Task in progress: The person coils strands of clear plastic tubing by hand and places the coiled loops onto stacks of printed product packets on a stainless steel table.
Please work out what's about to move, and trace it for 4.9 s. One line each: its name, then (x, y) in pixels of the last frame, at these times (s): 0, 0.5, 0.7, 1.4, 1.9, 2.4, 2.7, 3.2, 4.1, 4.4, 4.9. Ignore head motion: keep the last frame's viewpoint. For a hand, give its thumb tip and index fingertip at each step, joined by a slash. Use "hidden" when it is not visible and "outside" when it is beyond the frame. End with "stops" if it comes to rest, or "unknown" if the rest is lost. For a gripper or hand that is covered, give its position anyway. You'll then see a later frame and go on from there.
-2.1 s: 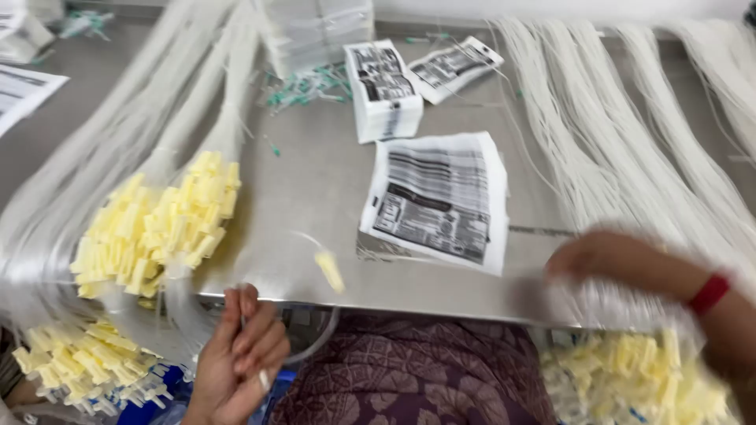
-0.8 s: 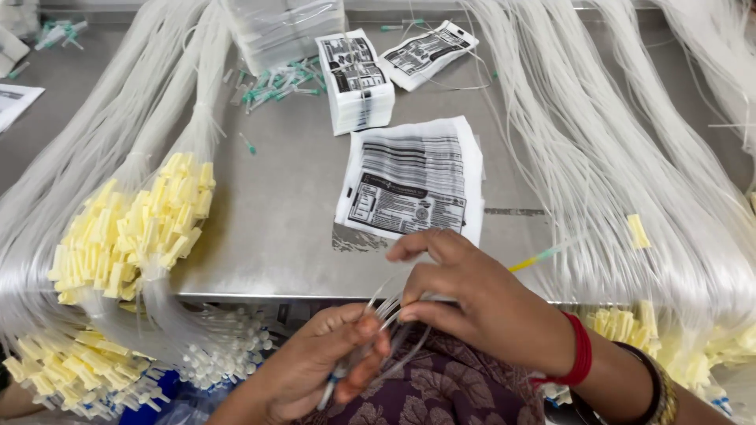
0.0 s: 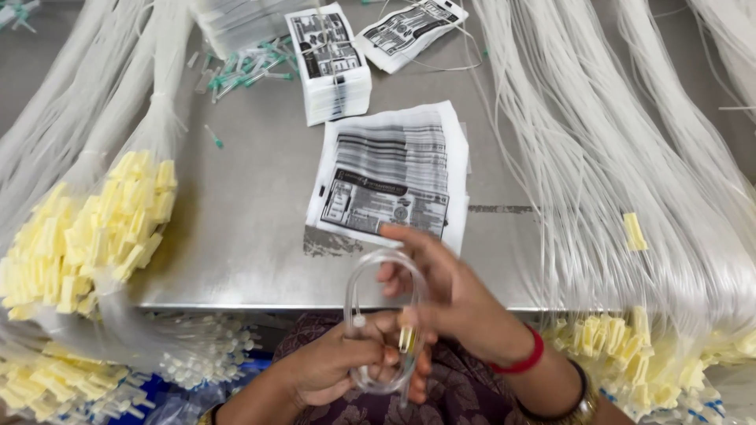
clear IV tubing with yellow clamp: (385, 321) (529, 232) (575, 212) (577, 210) (545, 209) (513, 230) (510, 232) (473, 265) (483, 262) (465, 249) (442, 298)
printed plastic packet: (382, 210) (382, 210) (382, 210) (386, 208) (384, 205) (386, 215) (381, 220) (385, 249) (420, 250) (414, 239) (384, 288)
left hand: (393, 360)/(432, 335) (458, 291)/(452, 286) (471, 235)/(457, 212) (462, 223)/(454, 214) (460, 222)/(458, 210) (462, 234)/(457, 232) (450, 245)/(449, 233) (452, 251)/(451, 235) (484, 254)/(481, 251) (476, 245)/(468, 248) (469, 329)/(459, 268)
right hand: (403, 304)/(384, 237) (529, 218)/(512, 217) (577, 192)/(565, 193) (574, 189)/(565, 185) (535, 187)/(529, 190) (492, 209)/(482, 202) (505, 212)/(478, 200) (453, 253)/(463, 208) (517, 266)/(510, 251) (504, 264)/(520, 239) (479, 312)/(473, 305)

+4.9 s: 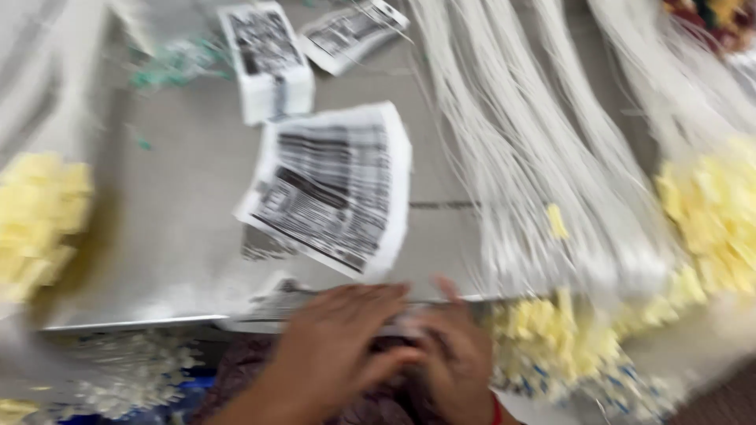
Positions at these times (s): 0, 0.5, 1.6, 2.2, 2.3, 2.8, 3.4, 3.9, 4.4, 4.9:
clear IV tubing with yellow clamp: hidden hidden (304, 321) (289, 329) (310, 354) (298, 369) (213, 373) (272, 362) (294, 365) (298, 421)
left hand: (410, 353)/(399, 291) (236, 417)/(240, 387) outside/(276, 388) (265, 354)/(288, 372) (285, 390)/(286, 406) (288, 423)/outside outside (236, 370)/(250, 396) (229, 396)/outside (283, 389)/outside
right hand: (422, 330)/(415, 323) (491, 359)/(479, 345) (326, 295)/(311, 273) (326, 399)/(348, 378) (366, 304)/(367, 304) (340, 338)/(348, 334) (405, 245)/(400, 248) (303, 329)/(302, 255) (319, 329)/(301, 339) (304, 395)/(267, 341)

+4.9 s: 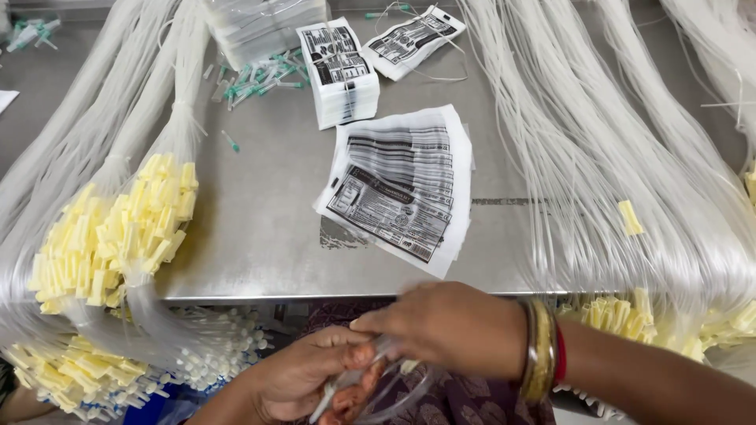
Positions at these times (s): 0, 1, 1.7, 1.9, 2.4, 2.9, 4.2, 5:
clear IV tubing with yellow clamp: (384, 378) (358, 337) (394, 321) (399, 316) (453, 270) (533, 228) (521, 236) (466, 251)
printed plastic packet: (386, 215) (386, 215) (386, 215) (386, 215) (386, 215) (379, 201) (390, 215) (370, 244)
left hand: (369, 350)/(366, 382) (317, 313)/(348, 317) (413, 357)/(414, 298) (414, 334)/(437, 316) (420, 332)/(436, 347) (442, 250)/(434, 230) (448, 256)/(441, 255) (427, 252)/(424, 252)
right hand: (389, 355)/(356, 307) (396, 297)/(374, 308) (419, 315)/(384, 293) (396, 289)/(380, 235) (428, 257)/(415, 275) (537, 207)/(522, 212) (518, 212)/(507, 219) (483, 238)/(508, 200)

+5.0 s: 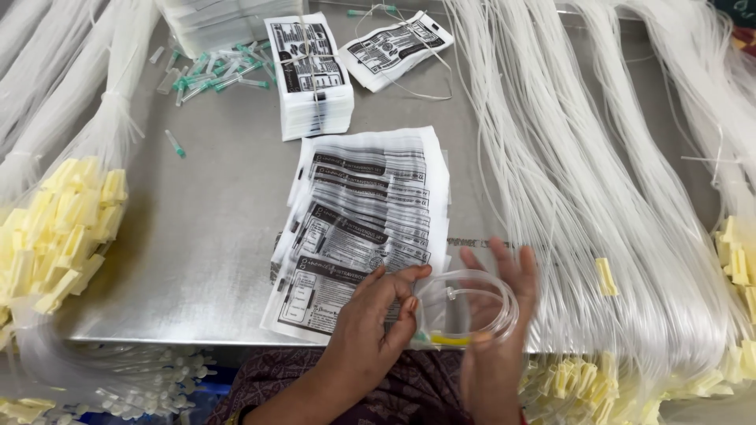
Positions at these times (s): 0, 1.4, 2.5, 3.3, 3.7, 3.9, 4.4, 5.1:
clear IV tubing with yellow clamp: hidden hidden (485, 342) (364, 325) (371, 391) (99, 310) (90, 303) (359, 387)
left hand: (415, 304)/(410, 303) outside/(306, 403) outside/(479, 419) (231, 390)/(248, 417) outside (93, 342)/(110, 381) (13, 345)/(33, 391) (366, 403)/(364, 340)
right hand: (479, 298)/(506, 248) (562, 419)/(569, 412) (510, 324)/(492, 304) (535, 250)/(519, 248) (441, 326)/(446, 325) (516, 310)/(509, 309) (426, 364)/(426, 365) (376, 351)/(364, 333)

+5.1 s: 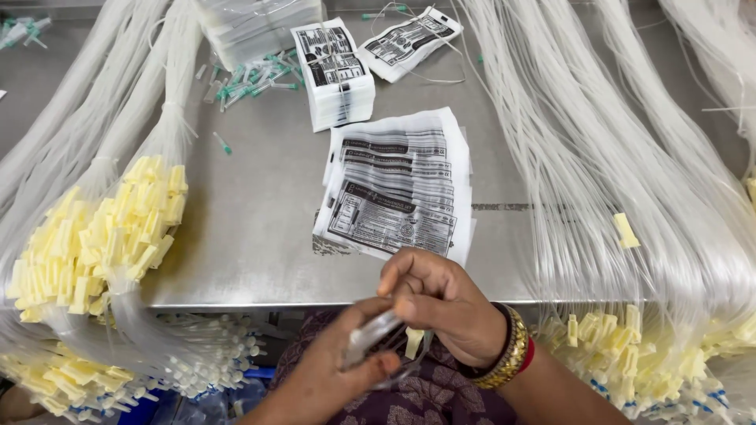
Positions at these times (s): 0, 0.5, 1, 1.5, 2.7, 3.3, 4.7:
clear IV tubing with yellow clamp: (390, 342) (431, 328) (548, 219) (559, 211) (512, 241) (472, 248) hidden
printed plastic packet: (387, 221) (387, 221) (391, 211) (392, 209) (402, 242) (404, 256) hidden
left hand: (398, 359)/(391, 307) (427, 346)/(443, 355) (470, 240)/(458, 220) (460, 232)/(458, 224) (460, 235)/(458, 243) (467, 244)/(465, 252) (486, 379)/(488, 357)
right hand: (402, 303)/(390, 292) (432, 362)/(405, 312) (557, 199)/(546, 201) (569, 191)/(559, 191) (508, 219)/(489, 217) (480, 250)/(475, 225) (607, 361)/(606, 361)

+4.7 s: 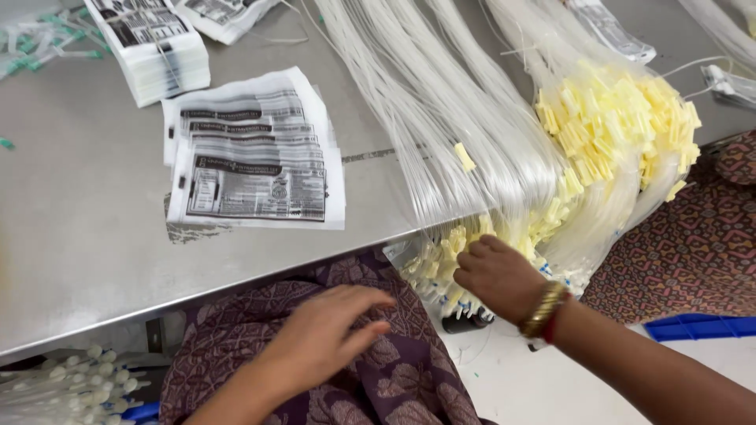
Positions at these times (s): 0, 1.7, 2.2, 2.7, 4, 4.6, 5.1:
clear IV tubing with yellow clamp: hidden (293, 325) (148, 326) (143, 327) (315, 280) (395, 158) (403, 160)
left hand: (384, 323)/(384, 304) (248, 366)/(258, 373) (39, 374)/(38, 397) (28, 347)/(60, 367) (320, 329)/(342, 324) (329, 190)/(314, 178) (320, 201)/(322, 195)
right hand: (477, 279)/(476, 279) (318, 270)/(324, 273) (323, 336)/(330, 335) (322, 325)/(324, 329) (324, 288)/(262, 268) (395, 138)/(388, 126) (411, 133)/(402, 124)

